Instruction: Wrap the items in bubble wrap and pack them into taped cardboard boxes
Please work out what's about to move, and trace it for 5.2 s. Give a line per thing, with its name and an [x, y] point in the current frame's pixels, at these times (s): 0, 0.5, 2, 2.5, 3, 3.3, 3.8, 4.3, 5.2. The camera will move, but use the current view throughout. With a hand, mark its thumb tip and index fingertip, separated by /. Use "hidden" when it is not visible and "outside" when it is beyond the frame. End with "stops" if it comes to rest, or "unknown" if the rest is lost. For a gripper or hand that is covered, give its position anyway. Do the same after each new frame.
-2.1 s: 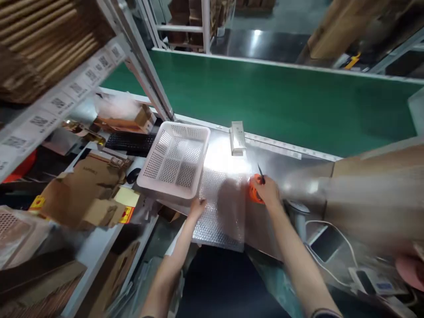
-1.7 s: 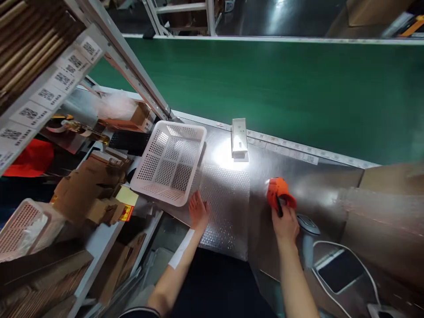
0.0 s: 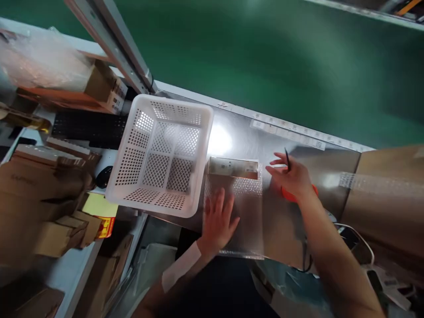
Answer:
small gold product box: [233, 168] [244, 169] [227, 169] [225, 169] [245, 169] [241, 171] [237, 169] [251, 171] [241, 168]
black utility knife: [288, 160] [264, 157] [238, 167] [237, 167] [282, 157] [264, 151] [272, 144] [254, 181] [248, 175]
left hand: [234, 217]/[233, 195] [231, 176]/[238, 160] [232, 206]/[233, 191] [203, 199]/[200, 190] [234, 183]/[236, 161] [231, 179]/[239, 158] [230, 176]/[235, 160] [249, 181]/[263, 166] [248, 176]/[256, 168]
right hand: [264, 167]/[270, 155] [255, 167]/[258, 163] [237, 176]/[237, 160] [235, 176]/[234, 159] [270, 161]/[274, 154] [262, 160]/[264, 150] [276, 150]/[273, 147] [256, 188]/[251, 179] [246, 186]/[247, 173]

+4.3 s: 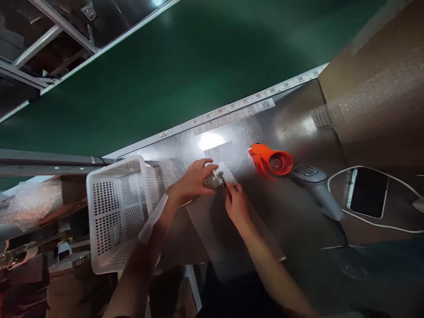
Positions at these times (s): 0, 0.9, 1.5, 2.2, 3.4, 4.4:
bubble wrap sheet: [229, 225] [229, 225] [229, 225] [229, 225] [229, 225] [212, 204]
small gold product box: [209, 180] [204, 181] [195, 177] [176, 166] stops
black utility knife: [225, 184] [220, 179] [218, 177] [218, 176] [255, 239] hidden
left hand: [212, 191]/[218, 168] [212, 185]/[222, 169] [198, 186]/[195, 168] [214, 176]/[220, 170] [213, 176]/[218, 169] [238, 206]/[236, 186]
right hand: [228, 190]/[222, 183] [222, 191]/[218, 177] [222, 191]/[218, 178] [222, 188]/[220, 176] [259, 253]/[252, 235] [273, 276]/[266, 257]

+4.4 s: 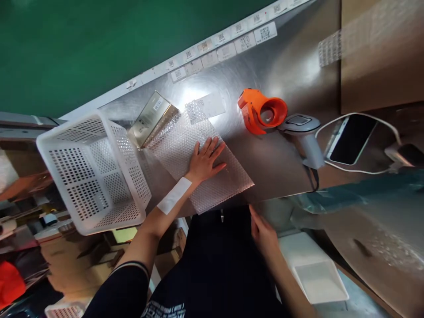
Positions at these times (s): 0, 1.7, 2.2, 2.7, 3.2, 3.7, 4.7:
bubble wrap sheet: [197, 163] hidden [212, 183] [210, 192] [214, 206] [202, 178] [197, 179]
small gold product box: [152, 120] [152, 120] [152, 120] [152, 120] [152, 120] [152, 120] [159, 134]
black utility knife: hidden [379, 194] [374, 188] [365, 178] [208, 170] [228, 151] [256, 159]
right hand: [253, 218]/[248, 205] [420, 180]/[398, 176] unknown

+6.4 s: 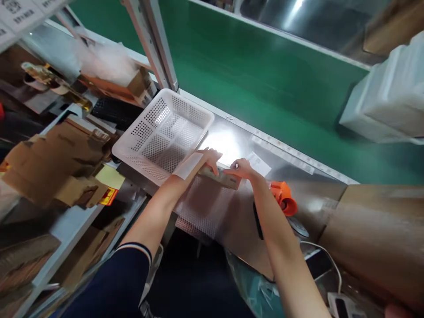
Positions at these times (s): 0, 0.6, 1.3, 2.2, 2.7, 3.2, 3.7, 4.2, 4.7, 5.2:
bubble wrap sheet: [207, 201] [205, 205] [205, 212] [204, 200] [197, 203] [197, 205] [200, 198] [199, 199] [196, 204] [204, 195]
small gold product box: [220, 176] [217, 179] [212, 192] [217, 178] [210, 188] [210, 189] [216, 180] [215, 182] [210, 188] [226, 168]
left hand: [215, 174]/[220, 158] [211, 186]/[215, 177] [198, 209]/[207, 197] [207, 199]/[212, 190] [214, 210]/[213, 200] unknown
right hand: [224, 171]/[231, 167] [225, 190]/[222, 182] [217, 198]/[213, 182] [220, 189]/[226, 174] [215, 200]/[219, 187] [213, 199]/[216, 190] [218, 190]/[222, 180] [216, 192]/[219, 185] [208, 201]/[215, 192] [224, 176]/[233, 164]

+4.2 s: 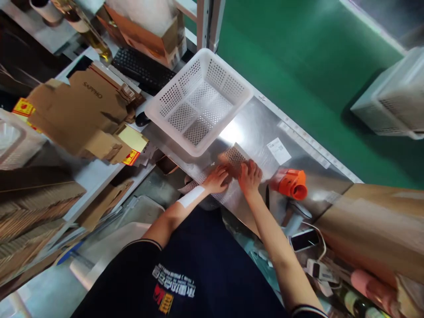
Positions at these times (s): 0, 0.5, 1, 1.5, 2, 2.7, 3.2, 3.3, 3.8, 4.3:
bubble wrap sheet: [219, 174] [216, 178] [223, 172] [221, 177] [217, 179] [216, 182] [215, 185] [214, 186] [213, 184] [215, 179]
small gold product box: [237, 161] [232, 166] [249, 150] [238, 163] [234, 164] [233, 167] [230, 167] [228, 169] [223, 175] [226, 171]
left hand: [226, 185]/[230, 177] [213, 193]/[218, 183] [215, 195]/[220, 183] [214, 196]/[218, 184] stops
right hand: [238, 171]/[241, 164] [230, 177]/[237, 170] [248, 158]/[259, 147] [234, 176]/[241, 165] [237, 174]/[244, 163] [231, 173]/[243, 162] [229, 174]/[242, 164] [227, 175]/[241, 167] [220, 187]/[230, 176] [226, 179]/[235, 168]

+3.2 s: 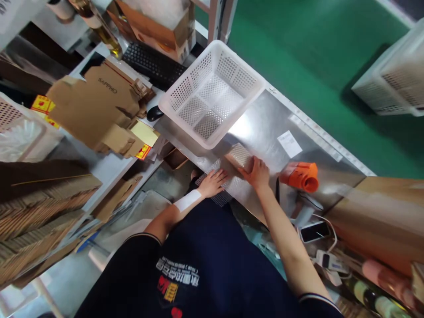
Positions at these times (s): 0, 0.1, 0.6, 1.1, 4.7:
bubble wrap sheet: [225, 178] [224, 179] [224, 178] [226, 173] [255, 163]
small gold product box: [241, 161] [239, 163] [234, 168] [237, 165] [255, 163]
left hand: [224, 189]/[228, 178] [224, 189]/[228, 178] [224, 189]/[226, 180] [222, 190]/[226, 179] [241, 174]/[251, 162]
right hand: [240, 167]/[253, 157] [238, 169]/[252, 160] [231, 180]/[241, 169] [237, 172]/[245, 162] unknown

